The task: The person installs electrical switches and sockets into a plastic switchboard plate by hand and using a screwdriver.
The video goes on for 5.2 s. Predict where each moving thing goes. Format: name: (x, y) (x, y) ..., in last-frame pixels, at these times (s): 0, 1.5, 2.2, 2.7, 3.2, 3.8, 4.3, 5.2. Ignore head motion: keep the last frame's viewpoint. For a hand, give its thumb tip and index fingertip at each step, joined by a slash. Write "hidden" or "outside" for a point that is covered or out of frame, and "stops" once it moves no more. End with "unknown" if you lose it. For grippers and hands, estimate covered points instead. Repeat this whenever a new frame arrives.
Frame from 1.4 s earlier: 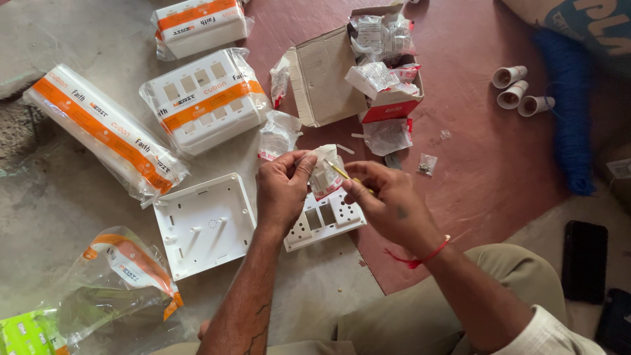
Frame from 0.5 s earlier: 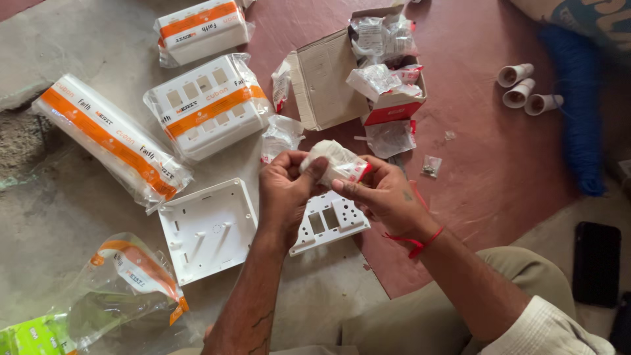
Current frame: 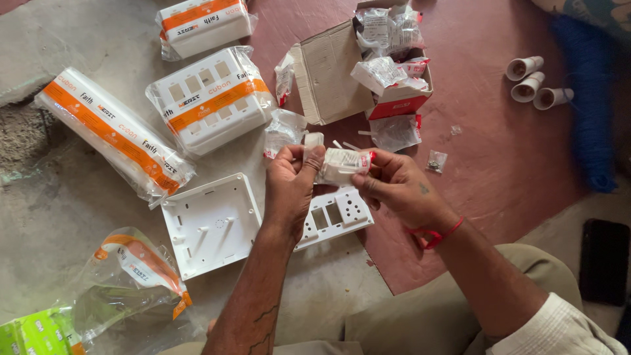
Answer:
yellow screwdriver: hidden (408, 123) (480, 139) hidden hidden (380, 173) (511, 119) (351, 185)
clear plastic wrapper with red edge: (345, 166) (382, 155) (440, 142) (411, 137) (476, 124) (473, 134) stops
clear plastic wrapper with red edge: (395, 132) (395, 132) (395, 132) (392, 142) (464, 143) (486, 163) stops
white rocker switch: (323, 164) (329, 203) (336, 193) (336, 202) (331, 195) (329, 196) (335, 190) (329, 210)
left hand: (316, 147)/(318, 153) (330, 163)/(342, 181) (332, 173)/(339, 174) (337, 173)/(340, 179) (331, 171)/(333, 176) (328, 170)/(330, 176) (329, 177)/(336, 175) (287, 155)/(291, 149)
right hand: (354, 180)/(345, 169) (398, 146)/(395, 151) (457, 139)/(456, 140) (403, 141)/(431, 120) (457, 129)/(547, 71) (374, 182)/(389, 178) (479, 130)/(510, 114) (344, 205)/(339, 198)

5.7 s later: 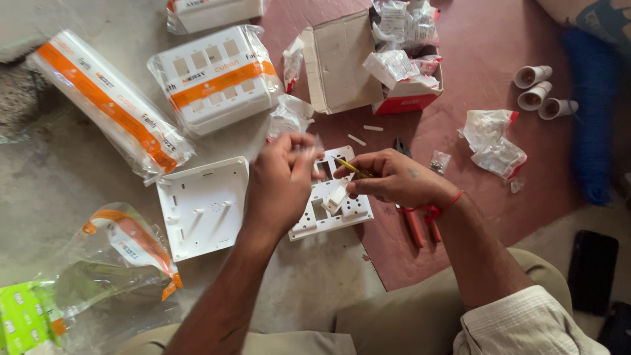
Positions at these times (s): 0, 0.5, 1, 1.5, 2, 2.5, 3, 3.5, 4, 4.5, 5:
yellow screwdriver: (355, 171) (352, 175) (339, 204) (350, 188) (329, 200) (331, 206) (331, 204) (360, 162) (350, 161) (343, 167) (345, 164)
white rocker switch: (336, 197) (327, 188) (320, 210) stops
tiny clear screw packet: (312, 151) (302, 177) (290, 172) (305, 184) (294, 167) (313, 185) (309, 189) (323, 181) (334, 173) stops
left hand: (308, 151)/(312, 149) (312, 170)/(318, 173) (297, 167)/(299, 167) (308, 183)/(308, 188) (307, 163)/(300, 167) (315, 170)/(317, 172) (308, 185)/(304, 188) (321, 173)/(326, 177) (326, 172)/(330, 175) stops
right hand: (349, 188)/(336, 180) (346, 191)/(344, 191) (334, 213)/(340, 224) (346, 199)/(354, 196) (327, 233)/(316, 191) (323, 227)/(325, 199) (328, 221)/(321, 199) (339, 167)/(339, 173) (339, 173)/(336, 177) (331, 168)/(350, 174) (334, 163)/(350, 168)

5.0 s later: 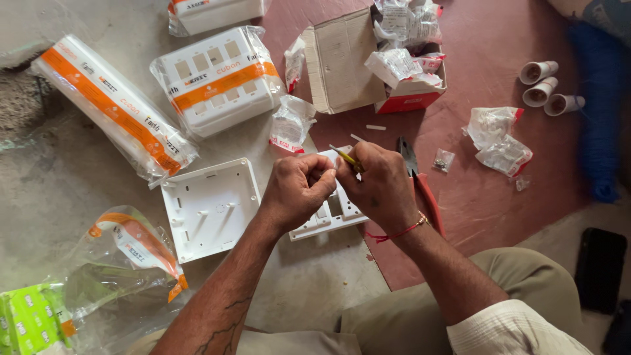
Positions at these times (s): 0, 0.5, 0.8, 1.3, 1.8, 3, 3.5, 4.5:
yellow screwdriver: (350, 161) (370, 144) (349, 163) (343, 170) (372, 151) (376, 150) (364, 158) (350, 168)
tiny clear screw packet: (334, 170) (333, 163) (322, 158) (328, 164) (332, 166) (342, 159) (329, 165) (318, 190)
left hand: (333, 172)/(335, 174) (328, 165)/(331, 169) (317, 159)/(323, 154) (319, 167)/(323, 160) (332, 162)/(334, 151) (325, 152)/(334, 156) (313, 145)/(339, 152) (321, 153)/(344, 154)
right hand: (339, 159)/(355, 164) (350, 160)/(360, 148) (355, 175)/(349, 161) (343, 173)/(346, 170) (363, 160)/(365, 153) (358, 144)/(357, 147) (346, 166)/(339, 158) (334, 176)/(330, 158)

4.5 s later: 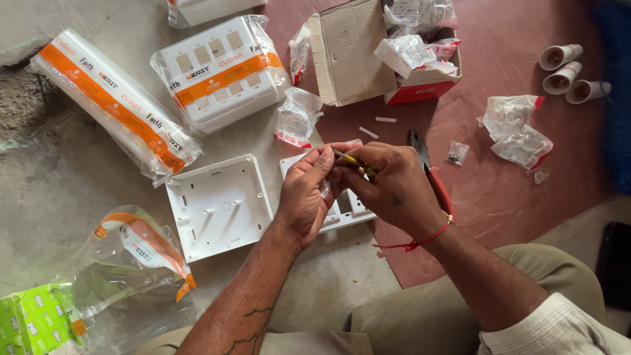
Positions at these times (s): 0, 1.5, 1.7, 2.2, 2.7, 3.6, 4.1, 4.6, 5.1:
yellow screwdriver: (357, 164) (367, 154) (377, 148) (385, 145) (379, 152) (373, 155) stops
tiny clear screw packet: (324, 187) (475, 116) stops
left hand: (327, 148)/(352, 149) (342, 161)/(347, 154) (340, 157)/(349, 161) (339, 157)/(345, 158) (337, 164)/(341, 166) stops
right hand: (341, 172)/(337, 153) (352, 170)/(354, 161) (350, 165)/(354, 158) (361, 154)/(351, 149) (355, 163)/(349, 159) (353, 154)/(349, 159) (350, 160)/(347, 157) (351, 159)/(347, 164) (352, 160)/(346, 154)

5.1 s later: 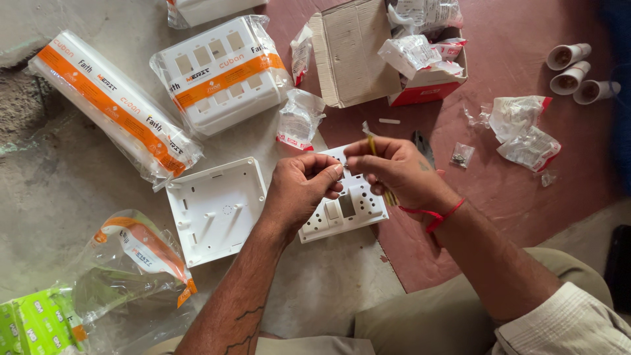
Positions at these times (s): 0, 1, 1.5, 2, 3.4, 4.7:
yellow screwdriver: (376, 156) (374, 159) (369, 161) (369, 160) (364, 158) (363, 161)
left hand: (338, 167)/(342, 170) (339, 171)/(341, 174) (338, 171)/(342, 175) (341, 172)/(343, 176) (336, 172)/(340, 177) (333, 170)/(339, 185)
right hand: (354, 162)/(348, 156) (350, 167)/(346, 164) (354, 163)/(351, 169) (350, 169)/(347, 175) (345, 170)/(342, 175) (348, 175)/(356, 181)

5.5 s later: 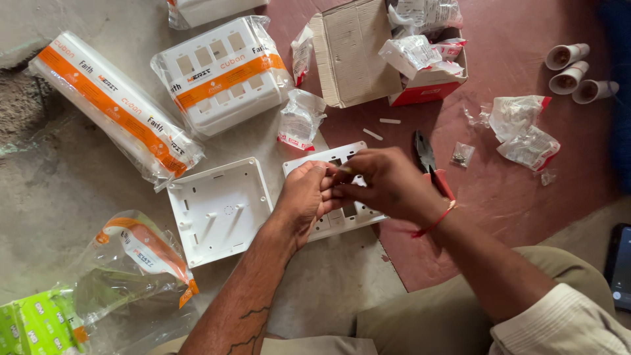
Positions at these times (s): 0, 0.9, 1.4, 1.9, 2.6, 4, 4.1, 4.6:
yellow screwdriver: (347, 171) (366, 157) (399, 147) (537, 225) outside (437, 165) (397, 162) (390, 168)
small metal screw: (332, 172) hidden hidden hidden hidden hidden (357, 173) (357, 166)
left hand: (322, 165)/(336, 172) (342, 175)/(347, 177) (371, 183)/(377, 163) (370, 172)/(372, 176) (379, 172)/(379, 179) (358, 170)/(359, 179) (355, 170)/(354, 179) (350, 165)/(352, 172)
right hand: (340, 190)/(346, 179) (360, 164)/(365, 155) (388, 163)/(383, 156) (475, 150)/(473, 141) outside (433, 184)/(433, 184) (370, 160)/(369, 169) (366, 167)/(359, 161)

